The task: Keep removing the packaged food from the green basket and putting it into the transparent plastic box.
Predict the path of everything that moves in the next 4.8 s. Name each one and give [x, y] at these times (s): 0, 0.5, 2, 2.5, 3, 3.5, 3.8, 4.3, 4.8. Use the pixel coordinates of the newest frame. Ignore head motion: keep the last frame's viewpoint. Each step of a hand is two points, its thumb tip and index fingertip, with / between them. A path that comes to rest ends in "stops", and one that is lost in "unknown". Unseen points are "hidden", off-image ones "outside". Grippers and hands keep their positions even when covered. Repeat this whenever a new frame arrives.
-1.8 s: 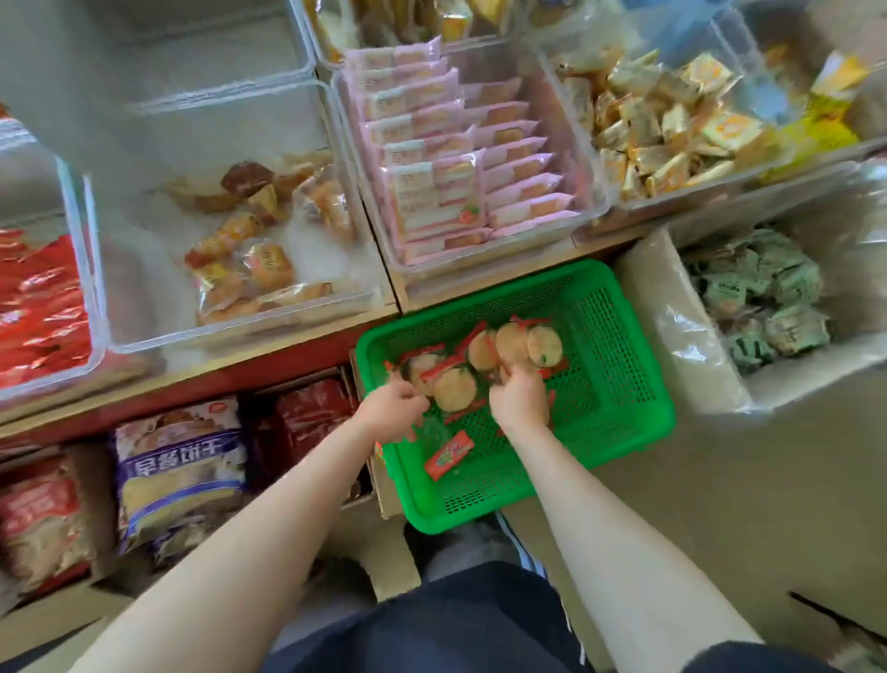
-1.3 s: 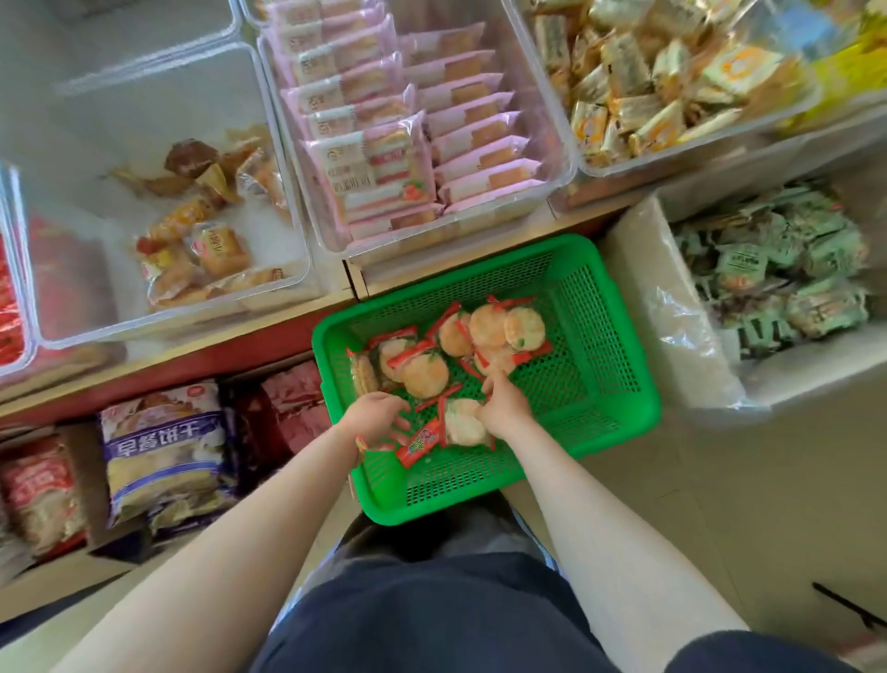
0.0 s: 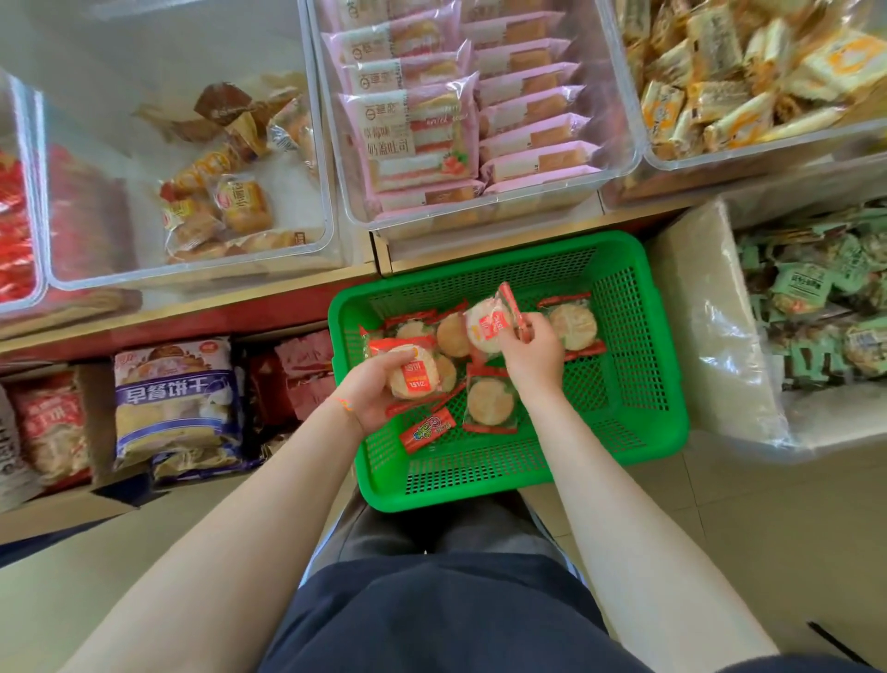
round cracker packet with red edges: [412, 373] [393, 350] outside outside outside outside outside hidden hidden
round cracker packet with red edges: [489, 322] [479, 334] outside [1, 155] hidden hidden hidden hidden hidden
left hand: [419, 360]/[427, 360] [389, 322]/[405, 328] outside outside outside outside outside outside outside
right hand: [504, 329]/[506, 332] [486, 302]/[471, 306] outside outside outside outside outside/[11, 128] outside outside/[26, 297]

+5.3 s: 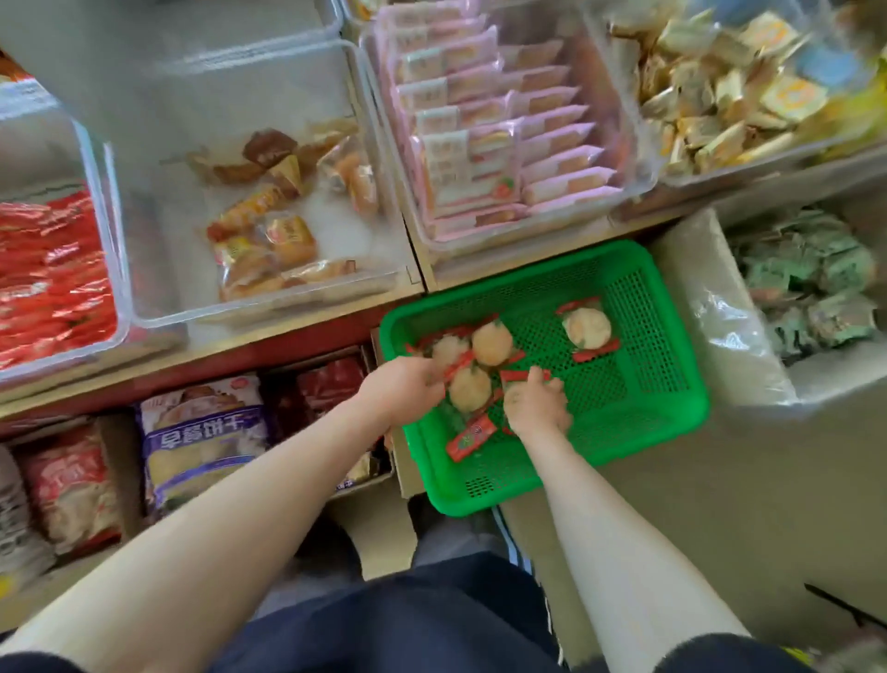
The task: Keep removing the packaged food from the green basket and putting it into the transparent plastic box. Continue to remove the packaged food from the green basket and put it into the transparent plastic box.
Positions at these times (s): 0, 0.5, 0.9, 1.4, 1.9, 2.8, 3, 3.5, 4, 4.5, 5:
round cracker packet with red edges: [516, 393] [548, 368] [510, 352] [492, 387] [412, 387] outside outside outside outside outside outside
round cracker packet with red edges: [588, 327] [588, 327] [588, 323] [553, 337] [489, 350] outside outside outside outside hidden hidden
left hand: [439, 381]/[440, 384] [486, 381]/[472, 388] [513, 365]/[504, 363] [491, 402]/[480, 400] [415, 384]/[417, 377] outside outside outside outside outside outside
right hand: [509, 401]/[536, 375] [533, 361]/[527, 369] [578, 346]/[587, 328] [540, 353]/[572, 329] [497, 342]/[480, 337] outside outside outside outside outside outside

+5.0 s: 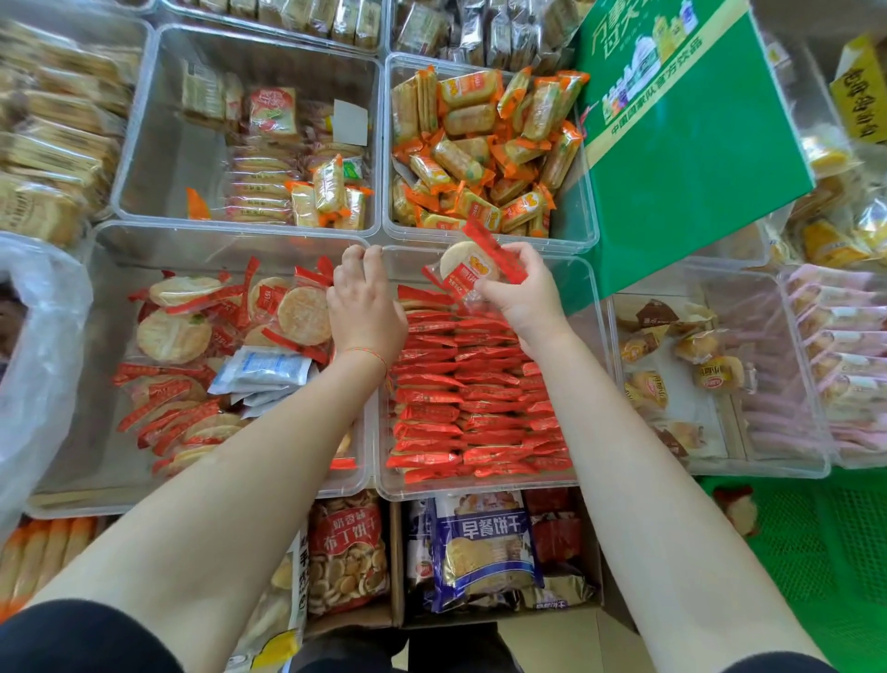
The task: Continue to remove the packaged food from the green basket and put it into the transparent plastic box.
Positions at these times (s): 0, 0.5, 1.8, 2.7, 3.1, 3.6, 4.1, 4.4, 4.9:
round cracker packet with red edges: [471, 269] [426, 289] [411, 292] hidden hidden hidden hidden hidden hidden
round cracker packet with red edges: [732, 561] [732, 561] [732, 561] [732, 561] [732, 561] [750, 559] [766, 543] [771, 551] [812, 554]
round cracker packet with red edges: [740, 512] [740, 512] [740, 512] [740, 512] [740, 512] [740, 512] [738, 513] [727, 537] [818, 543]
left hand: [385, 300]/[372, 253] [384, 305]/[370, 246] [384, 305]/[370, 247] [775, 522]/[767, 520] [766, 557]/[754, 562] [768, 547]/[739, 542] [765, 544]/[752, 537] [767, 531]/[754, 535] [807, 521]/[801, 535]
right hand: [475, 283]/[489, 258] [454, 290]/[438, 275] [434, 329]/[436, 295] [787, 534]/[791, 526] [728, 571]/[738, 540] [751, 554]/[741, 538] [754, 534]/[750, 489] [744, 552]/[745, 512] [848, 527]/[821, 529]

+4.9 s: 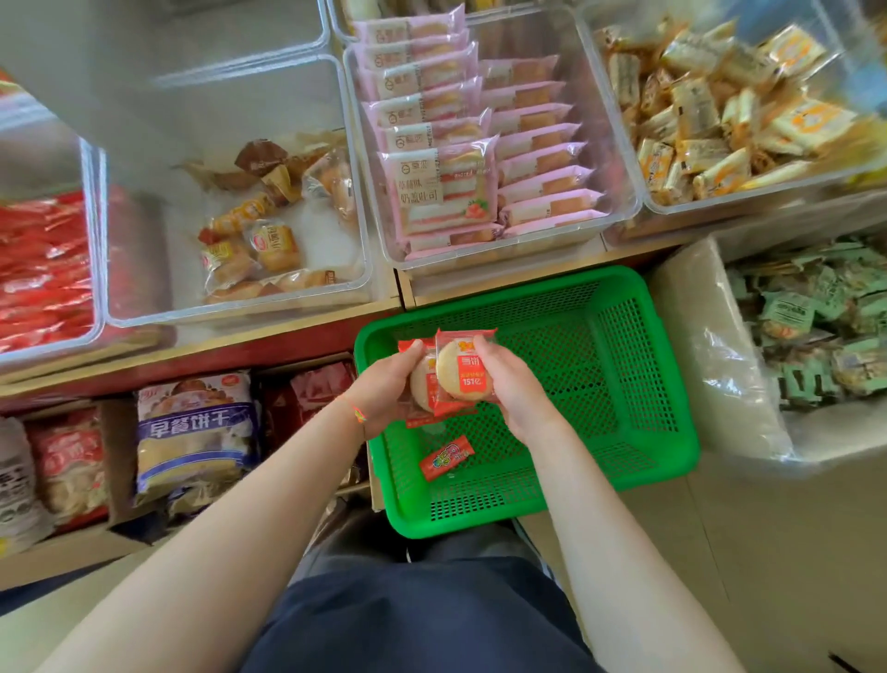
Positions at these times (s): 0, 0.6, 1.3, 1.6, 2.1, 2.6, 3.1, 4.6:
round cracker packet with red edges: [427, 379] [344, 408] outside outside outside outside outside outside
round cracker packet with red edges: [466, 368] [376, 374] outside outside [29, 191] [27, 198] [16, 202] hidden
left hand: [423, 344]/[444, 362] [364, 372]/[377, 385] outside outside outside outside outside outside
right hand: [474, 340]/[456, 350] [368, 358]/[385, 328] outside outside [17, 182]/[25, 178] [5, 202]/[20, 189] outside/[9, 190] [8, 174]/[13, 173]

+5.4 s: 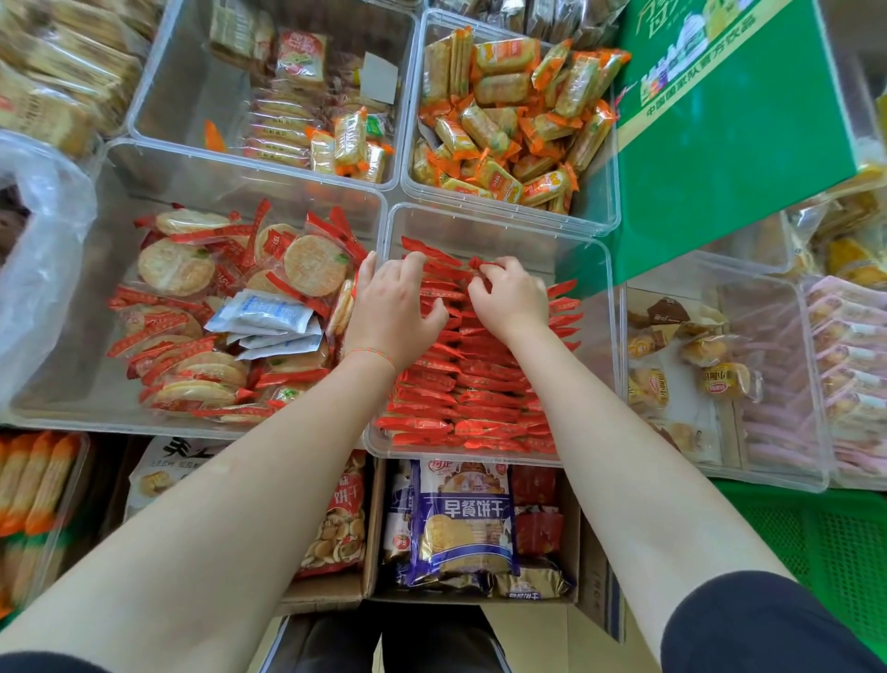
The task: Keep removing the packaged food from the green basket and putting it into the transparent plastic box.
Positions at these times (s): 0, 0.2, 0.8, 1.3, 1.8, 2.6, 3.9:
round cracker packet with red edges: hidden hidden [697, 527] [697, 527] [701, 539] [688, 529] [506, 383]
round cracker packet with red edges: hidden hidden hidden [683, 536] [683, 536] [684, 528] [621, 414]
left hand: [438, 294]/[421, 264] [437, 295]/[421, 263] [615, 459]/[601, 455] [735, 556]/[732, 542] [713, 544]/[706, 531] [698, 524]/[688, 529] [507, 368]/[505, 368]
right hand: [481, 274]/[483, 265] [467, 287]/[476, 265] [660, 461]/[644, 455] [748, 557]/[740, 546] [702, 542]/[698, 542] [686, 532]/[676, 517] [657, 414]/[643, 405]

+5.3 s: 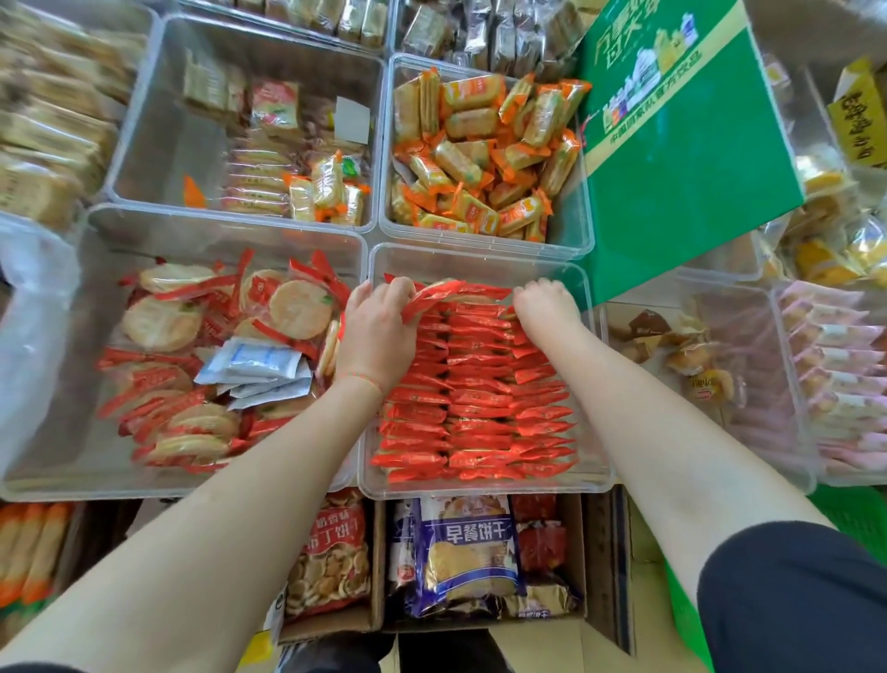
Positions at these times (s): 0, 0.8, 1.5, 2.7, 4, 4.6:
round cracker packet with red edges: [431, 297] [425, 301] [530, 287] [511, 299] hidden hidden
left hand: [416, 302]/[411, 303] [415, 308]/[417, 291] [416, 319]/[408, 301] [420, 320]/[411, 303] [415, 322]/[396, 282] [395, 307]/[393, 270]
right hand: [531, 304]/[526, 294] [453, 316]/[431, 279] [565, 286]/[551, 283] [505, 308]/[513, 297] [439, 311]/[456, 286] [415, 323]/[414, 306]

